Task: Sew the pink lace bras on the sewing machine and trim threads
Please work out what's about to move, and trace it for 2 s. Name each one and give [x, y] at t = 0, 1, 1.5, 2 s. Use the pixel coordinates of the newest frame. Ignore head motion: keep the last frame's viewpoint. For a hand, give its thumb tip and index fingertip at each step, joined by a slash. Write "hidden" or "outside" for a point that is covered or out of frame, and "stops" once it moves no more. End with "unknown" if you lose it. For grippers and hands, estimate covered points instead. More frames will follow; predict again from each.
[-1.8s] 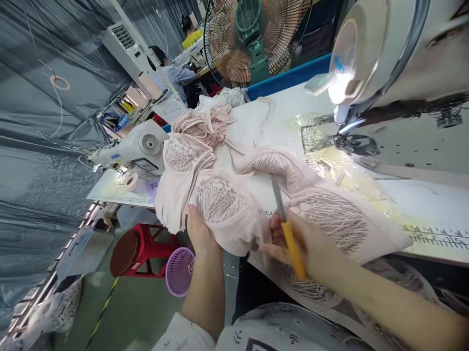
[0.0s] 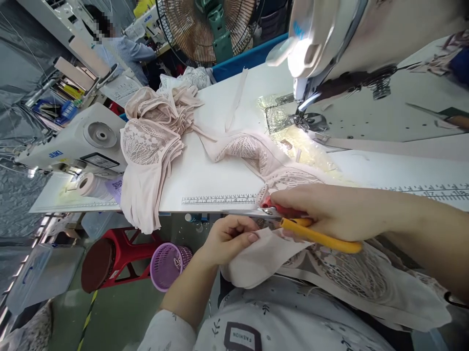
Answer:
scissors with red and yellow handles: [287, 222] [266, 217] [264, 217] [321, 285]
pink lace bra: [260, 255] [277, 253] [278, 254] [271, 249]
left hand: [258, 236]/[259, 235] [271, 233]/[261, 234] [274, 229]/[270, 233] [266, 228]/[259, 236]
right hand: [280, 234]/[294, 223] [272, 223]/[286, 218] [275, 224]/[282, 219] [319, 314]/[325, 310]

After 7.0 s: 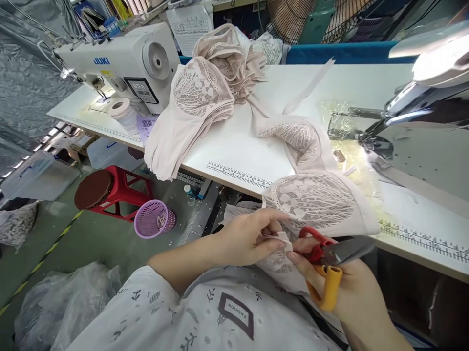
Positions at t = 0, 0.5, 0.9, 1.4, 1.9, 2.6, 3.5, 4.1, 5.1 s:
scissors with red and yellow handles: [330, 261] [358, 286] [361, 276] [365, 264] [375, 265] [371, 284] [371, 286] [371, 284] [364, 275]
pink lace bra: [282, 261] [295, 271] [297, 274] [307, 273] [311, 273] [302, 268] [305, 267] [304, 267] [310, 264]
left hand: [285, 246]/[287, 225] [302, 256]/[292, 249] [311, 256]/[297, 252] [313, 249]/[305, 238] [323, 252]/[308, 250] [309, 247]/[298, 246] [311, 249]/[303, 248] [311, 249]/[301, 248] [316, 244]/[300, 241]
right hand: [288, 254]/[294, 254] [306, 261]/[310, 267] unknown

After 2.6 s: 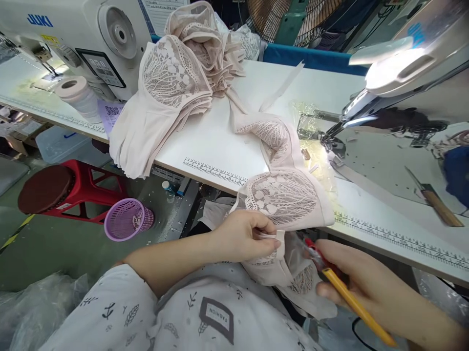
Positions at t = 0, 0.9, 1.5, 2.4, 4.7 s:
scissors with red and yellow handles: [328, 271] [327, 271] [327, 270] [323, 264] [333, 304]
pink lace bra: [273, 265] [276, 264] [274, 263] [280, 259] [237, 255]
left hand: [279, 244]/[270, 244] [281, 245]/[274, 245] [281, 245]/[272, 245] [285, 241]/[271, 239] [185, 213]/[178, 211]
right hand: [306, 280]/[321, 274] [309, 280]/[336, 286] [311, 276]/[339, 288] [297, 258]/[297, 250] [309, 289]/[314, 296]

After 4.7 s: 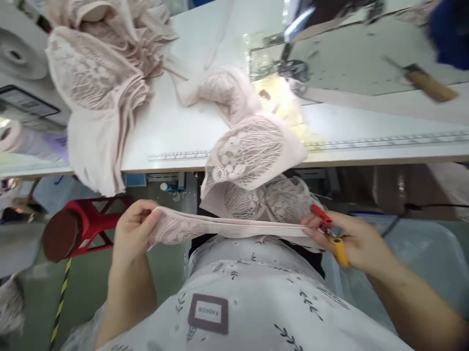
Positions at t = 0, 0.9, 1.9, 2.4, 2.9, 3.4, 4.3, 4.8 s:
scissors with red and yellow handles: [332, 236] [334, 228] [248, 218] [230, 228] [241, 235] [238, 245] [233, 225] [227, 220]
pink lace bra: [227, 228] [244, 233] [219, 212] [209, 223] [208, 221] [205, 225] [205, 210] [202, 205]
left hand: [163, 210]/[158, 211] [188, 203]/[179, 205] [197, 200]/[194, 201] [194, 221]/[195, 223] [184, 220]/[184, 219] [181, 225]/[181, 223] [182, 205]/[182, 203] [182, 195]/[181, 193]
right hand: [306, 231]/[314, 235] [312, 228]/[312, 224] [260, 209]/[246, 210] [239, 217]/[236, 225] [243, 224]/[237, 232] [245, 230]/[240, 241] [239, 216]/[237, 224] [234, 209]/[236, 220]

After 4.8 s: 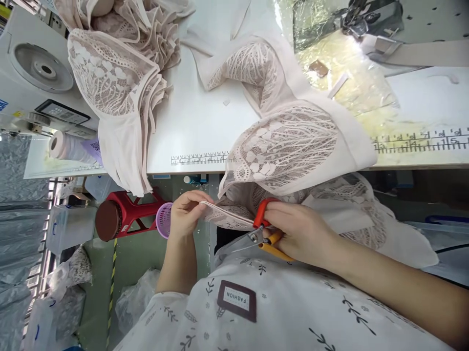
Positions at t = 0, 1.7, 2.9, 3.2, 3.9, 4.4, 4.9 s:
scissors with red and yellow handles: [259, 235] [385, 233] [448, 236] [412, 220] [423, 224] [435, 228] [443, 233]
pink lace bra: [229, 215] [285, 228] [288, 240] [283, 221] [314, 220] [356, 225] [377, 228]
left hand: [206, 204]/[205, 201] [240, 218]/[241, 219] [239, 222]/[233, 221] [254, 198]/[249, 199] [298, 211]/[305, 198] [378, 215]/[349, 226] [396, 214]/[367, 218]
right hand: [269, 222]/[271, 235] [352, 225]/[358, 226] [375, 233]/[391, 232] [361, 217]/[383, 218] [372, 215]/[389, 217] [383, 214]/[395, 216] [392, 237]/[418, 227]

